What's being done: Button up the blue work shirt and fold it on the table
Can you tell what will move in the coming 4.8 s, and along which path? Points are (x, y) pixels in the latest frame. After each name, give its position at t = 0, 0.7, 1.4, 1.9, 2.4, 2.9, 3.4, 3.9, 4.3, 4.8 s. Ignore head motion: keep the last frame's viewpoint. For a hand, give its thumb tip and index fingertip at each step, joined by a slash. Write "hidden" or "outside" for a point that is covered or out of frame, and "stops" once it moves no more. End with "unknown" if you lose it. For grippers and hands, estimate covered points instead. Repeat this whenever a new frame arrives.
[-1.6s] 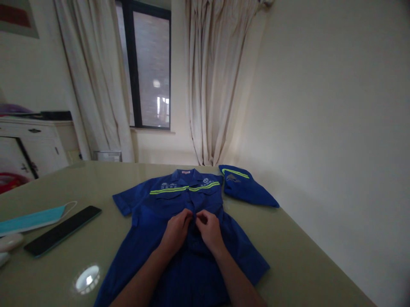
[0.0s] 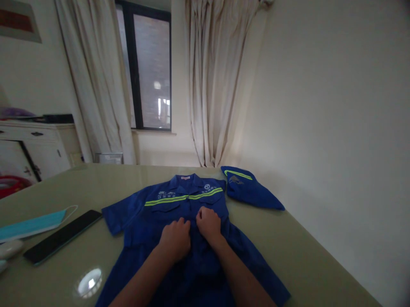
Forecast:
left hand: (186, 231)/(189, 228) (189, 216)/(192, 220) (189, 216)/(191, 219) (189, 217)/(191, 219) (188, 217)/(191, 218) (189, 217)/(192, 219) (189, 215)/(190, 213) (185, 214)/(188, 217) (185, 234)/(191, 223) (187, 211)/(188, 210)
right hand: (200, 213)/(198, 215) (193, 215)/(192, 215) (194, 216)/(196, 216) (193, 215)/(192, 216) (196, 211)/(194, 215) (196, 219)/(191, 218) (194, 217)/(192, 219) (197, 216)/(192, 214) (189, 216)/(197, 212) (196, 208)/(194, 210)

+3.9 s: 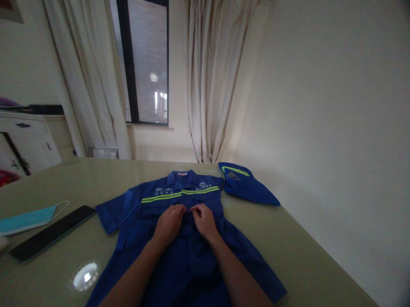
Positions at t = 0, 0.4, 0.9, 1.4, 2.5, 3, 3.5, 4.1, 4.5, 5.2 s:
blue work shirt with reflective stripes: (181, 235) (182, 241) (181, 237) (180, 240) (182, 239) (182, 239) (181, 239) (178, 244) (178, 241) (178, 239)
left hand: (182, 209)/(185, 212) (182, 229)/(188, 218) (184, 206)/(185, 205) (185, 208)/(186, 207) (186, 204)/(189, 207) (189, 203)/(189, 206) (184, 209)/(190, 206) (181, 220)/(184, 212) (182, 203)/(182, 195) (187, 201)/(191, 198)
right hand: (194, 211)/(189, 209) (186, 211)/(194, 207) (193, 203)/(192, 205) (190, 206)/(188, 206) (193, 202)/(192, 212) (190, 207)/(189, 206) (190, 206)/(190, 210) (186, 201)/(188, 201) (198, 194)/(194, 194) (206, 192)/(206, 187)

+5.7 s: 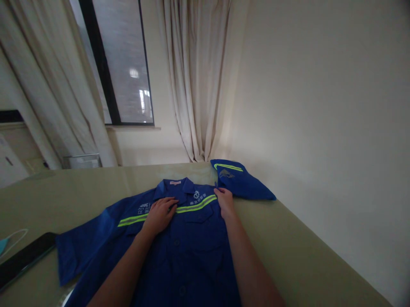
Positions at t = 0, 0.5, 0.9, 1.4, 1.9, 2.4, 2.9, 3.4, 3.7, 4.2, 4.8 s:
blue work shirt with reflective stripes: (170, 251) (172, 248) (171, 247) (172, 248) (174, 244) (178, 243) (177, 245) (176, 246) (181, 246) stops
left hand: (176, 206)/(179, 202) (175, 203)/(179, 199) (176, 203)/(179, 200) (173, 208)/(177, 200) (175, 202)/(178, 196) (185, 209)/(184, 199) unknown
right hand: (217, 187)/(219, 187) (219, 182)/(211, 185) (207, 188)/(201, 187) (180, 217)/(183, 211) (228, 176)/(233, 167) (185, 201)/(190, 195) (184, 199)/(193, 190) (185, 197)/(193, 189) (185, 197)/(193, 189) (186, 197)/(193, 189) (190, 194)/(195, 190)

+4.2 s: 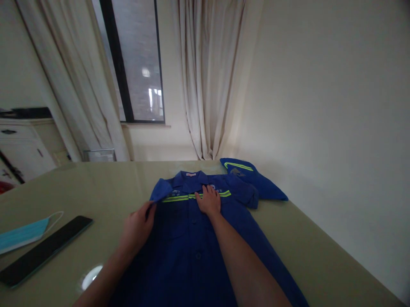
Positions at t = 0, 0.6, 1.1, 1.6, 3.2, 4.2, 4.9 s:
blue work shirt with reflective stripes: (193, 238) (194, 238) (196, 240) (197, 240) hidden (188, 244) (183, 204)
left hand: (155, 208)/(156, 205) (167, 222)/(164, 211) (174, 226)/(175, 214) (176, 232)/(178, 214) unknown
right hand: (197, 192)/(203, 186) (201, 190)/(205, 186) (242, 187)/(251, 186) (245, 177)/(244, 177) unknown

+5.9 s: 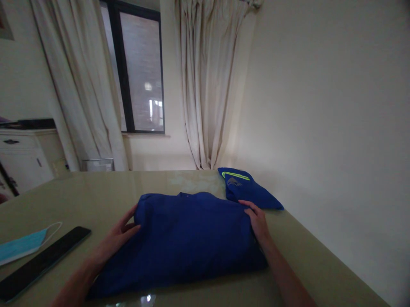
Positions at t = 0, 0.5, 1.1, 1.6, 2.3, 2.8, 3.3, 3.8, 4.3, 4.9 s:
blue work shirt with reflective stripes: (188, 240) (185, 237) (188, 237) (183, 236) (201, 236) (202, 237) (198, 238) (201, 239) (192, 242) (191, 245)
left hand: (141, 220)/(140, 205) (137, 220)/(133, 208) (149, 236)/(146, 240) (139, 217)/(142, 208) (165, 265)/(187, 237) (166, 259)/(186, 240) (168, 251)/(188, 244) (165, 252)/(179, 229) (154, 241)/(170, 220) (186, 274)/(203, 264)
right hand: (245, 208)/(238, 203) (235, 212)/(233, 200) (234, 209)/(235, 198) (186, 250)/(187, 228) (215, 220)/(212, 214) (215, 213)/(213, 211) unknown

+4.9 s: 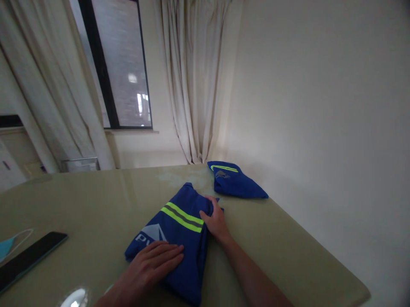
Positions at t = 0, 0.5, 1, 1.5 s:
blue work shirt with reflective stripes: (177, 239) (180, 241) (189, 249) (167, 254)
left hand: (170, 268)/(188, 256) (146, 236)/(151, 228) (168, 232)/(173, 230) (152, 223)/(159, 223)
right hand: (203, 211)/(205, 196) (202, 213)/(203, 195) (177, 241)/(181, 221) (179, 244)/(183, 219)

